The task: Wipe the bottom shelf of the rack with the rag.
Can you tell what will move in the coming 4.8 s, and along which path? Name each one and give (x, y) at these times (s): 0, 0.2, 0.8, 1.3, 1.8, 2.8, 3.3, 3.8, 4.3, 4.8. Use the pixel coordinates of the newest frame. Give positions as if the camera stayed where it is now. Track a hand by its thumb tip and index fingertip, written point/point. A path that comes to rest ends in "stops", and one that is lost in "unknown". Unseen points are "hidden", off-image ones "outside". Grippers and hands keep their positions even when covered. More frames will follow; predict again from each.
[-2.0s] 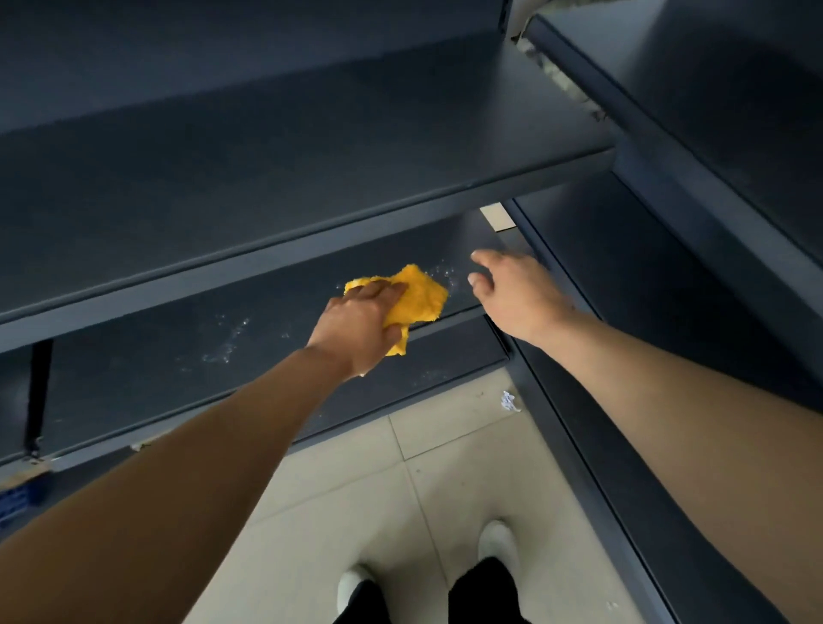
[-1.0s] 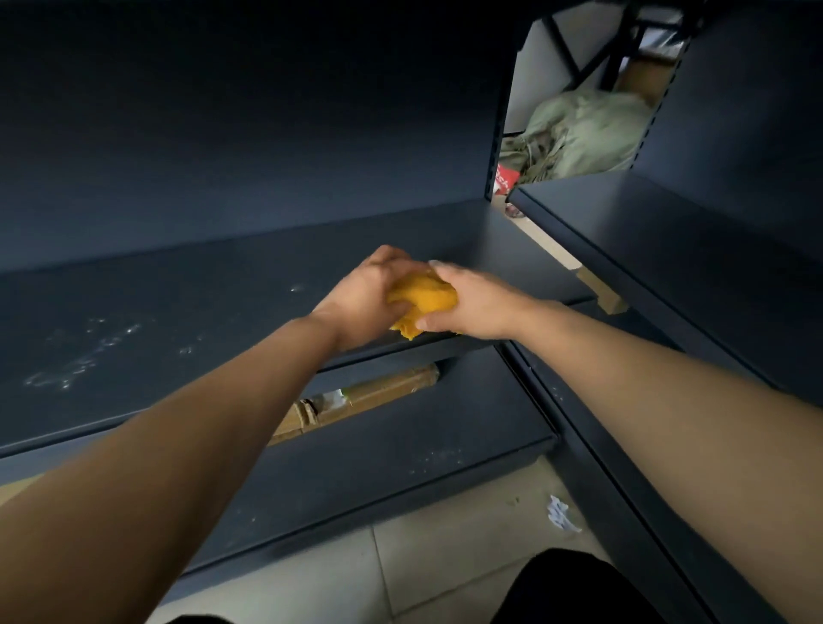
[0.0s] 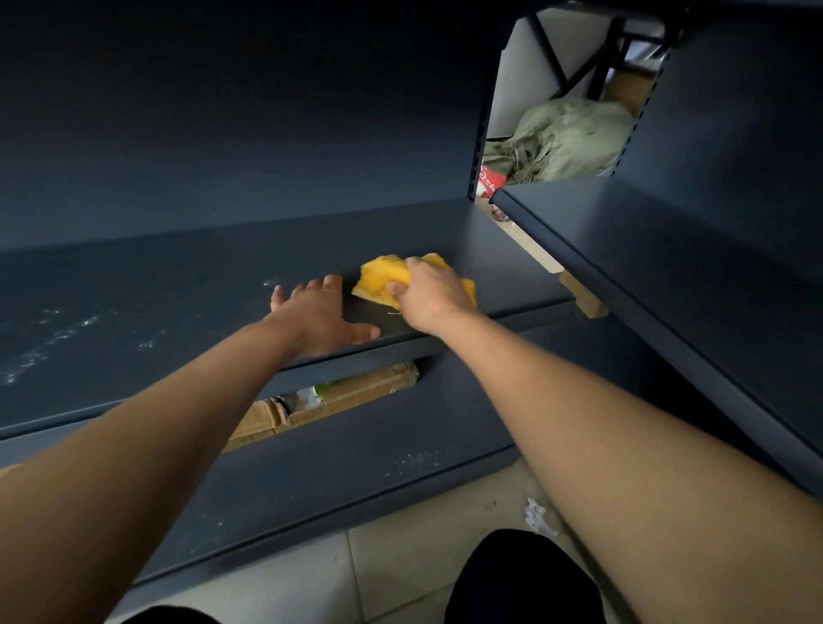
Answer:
yellow rag: (411, 280) (473, 270) (398, 281) (275, 296) (309, 289) (264, 263) (237, 265) (139, 310) (98, 323) (28, 332)
left hand: (379, 325)/(338, 271) (377, 324)/(340, 266) (315, 317)/(296, 269) (238, 346)/(200, 276) (228, 353)/(193, 311) (242, 353)/(205, 293) (214, 341)/(194, 300) (56, 383)/(38, 333) outside outside
right hand: (392, 276)/(412, 270) (453, 264)/(477, 257) (377, 281)/(399, 262) (237, 301)/(269, 279) (271, 287)/(313, 266) (229, 268)/(263, 242) (201, 273)/(230, 244) (90, 319)/(134, 286) (51, 326)/(106, 295) outside/(36, 299)

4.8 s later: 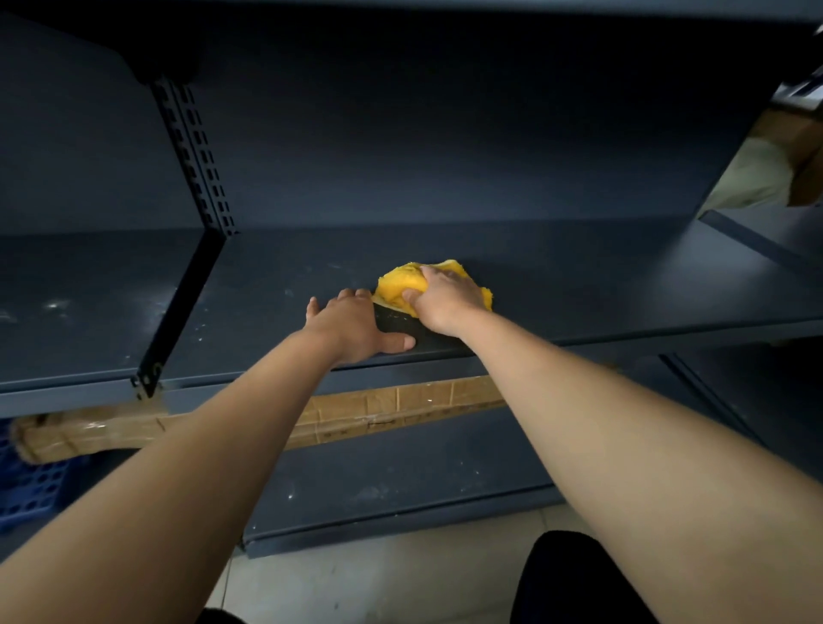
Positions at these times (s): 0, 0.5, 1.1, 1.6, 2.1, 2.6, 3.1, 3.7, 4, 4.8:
yellow rag: (431, 286) (416, 264) (438, 291) (385, 301) (332, 292) (347, 267) (277, 277) (300, 300) (200, 305) (107, 320)
left hand: (415, 337)/(369, 287) (414, 333)/(370, 291) (360, 337)/(305, 293) (317, 351)/(290, 323) (315, 349)/(290, 303) (306, 345)/(254, 296) (234, 349)/(184, 297) (214, 360)/(193, 292) (114, 369)/(101, 302) (8, 370)/outside
right hand: (407, 285)/(427, 262) (393, 265)/(408, 245) (411, 293)/(433, 268) (357, 299)/(386, 282) (299, 295)/(322, 270) (320, 262)/(345, 249) (236, 287)/(260, 259) (263, 303)/(287, 283) (162, 304)/(197, 276) (59, 331)/(97, 292)

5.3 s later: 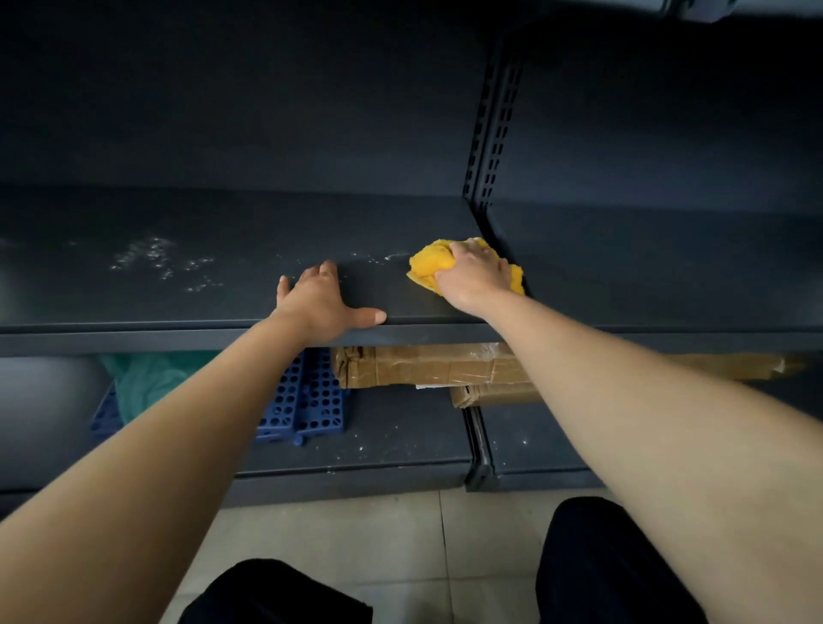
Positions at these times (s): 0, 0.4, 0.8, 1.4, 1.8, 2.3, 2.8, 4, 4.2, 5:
yellow rag: (463, 266) (370, 252) (463, 268) (433, 257) (349, 247) (411, 246) (323, 254) (269, 251) (225, 254) (321, 261)
left hand: (385, 310)/(334, 265) (381, 310)/(323, 254) (384, 313)/(327, 253) (379, 307)/(330, 253) (366, 309)/(292, 251) (355, 307)/(292, 245) (313, 307)/(255, 248) (149, 306)/(95, 256) (148, 306)/(95, 256) (273, 294)/(244, 239)
right hand: (447, 274)/(454, 240) (337, 258)/(345, 231) (439, 268)/(452, 242) (409, 254)/(432, 229) (321, 252)/(329, 223) (384, 244)/(399, 221) (286, 261)/(304, 232) (233, 248)/(266, 226) (186, 259)/(218, 232) (287, 262)/(311, 235)

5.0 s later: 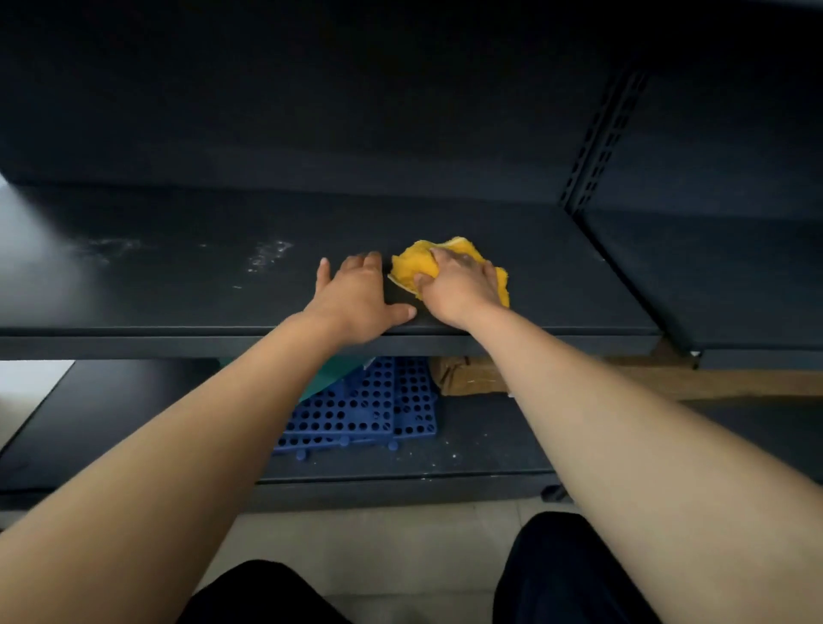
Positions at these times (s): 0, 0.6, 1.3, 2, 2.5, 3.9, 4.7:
yellow rag: (449, 270) (547, 259) (272, 245) (254, 255) (294, 254) (232, 244) (109, 245)
left hand: (415, 304)/(377, 247) (470, 304)/(426, 260) (250, 306)/(198, 272) (247, 308)/(171, 262) (230, 311)/(156, 268) (145, 321)/(59, 295) (142, 321)/(60, 275)
right hand: (420, 270)/(435, 243) (520, 256)/(538, 238) (229, 250)/(249, 222) (212, 266)/(231, 233) (256, 254)/(285, 215) (194, 252)/(224, 222) (60, 258)/(78, 229)

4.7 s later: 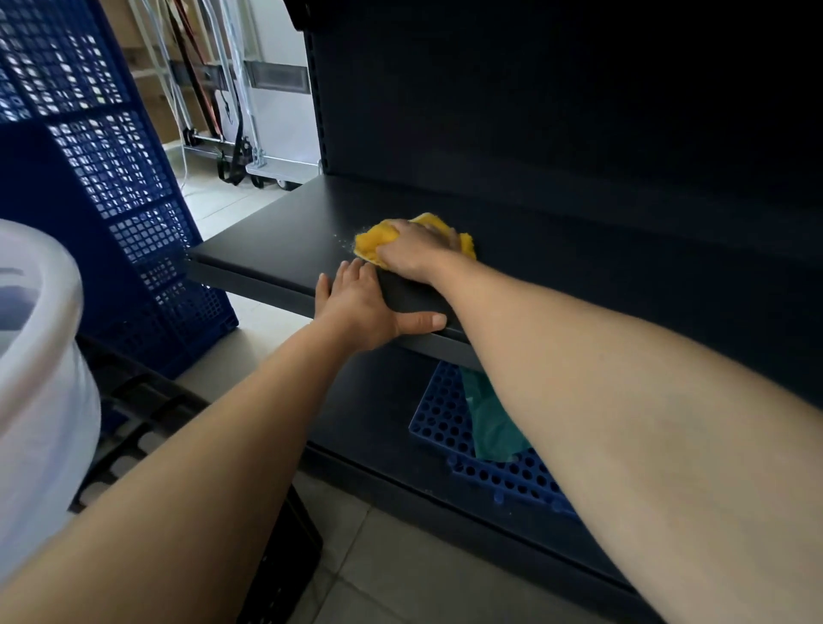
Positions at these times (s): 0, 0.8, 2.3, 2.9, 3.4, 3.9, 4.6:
yellow rag: (413, 241) (455, 277) (400, 246) (405, 239) (333, 239) (444, 270) (396, 268)
left hand: (442, 321)/(375, 259) (422, 323)/(368, 277) (395, 298)/(320, 245) (371, 288)/(302, 244) (367, 291)/(266, 226) (350, 325)/(304, 268) (333, 284)/(325, 265)
right hand: (382, 245)/(391, 221) (417, 286)/(431, 248) (370, 253)/(377, 223) (370, 238)/(387, 219) (289, 259)/(296, 235) (408, 278)/(403, 260) (355, 272)/(363, 251)

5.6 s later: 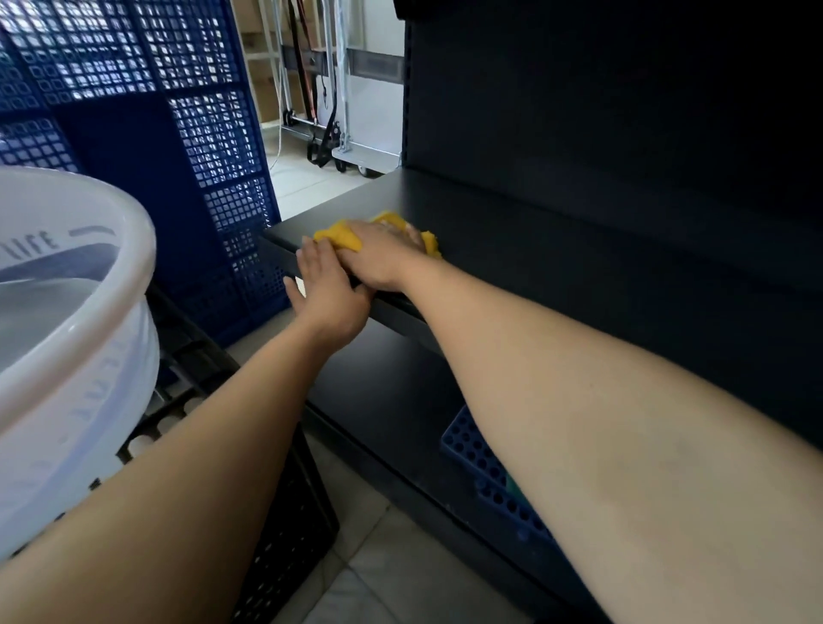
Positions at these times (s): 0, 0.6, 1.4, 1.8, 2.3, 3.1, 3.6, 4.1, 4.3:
yellow rag: (375, 238) (564, 326) outside outside outside outside outside outside outside
left hand: (368, 281)/(321, 235) (525, 355)/(529, 250) (791, 539)/(786, 417) outside outside outside outside outside outside
right hand: (328, 245)/(340, 239) (491, 346)/(494, 286) (819, 501)/outside outside outside outside outside outside outside

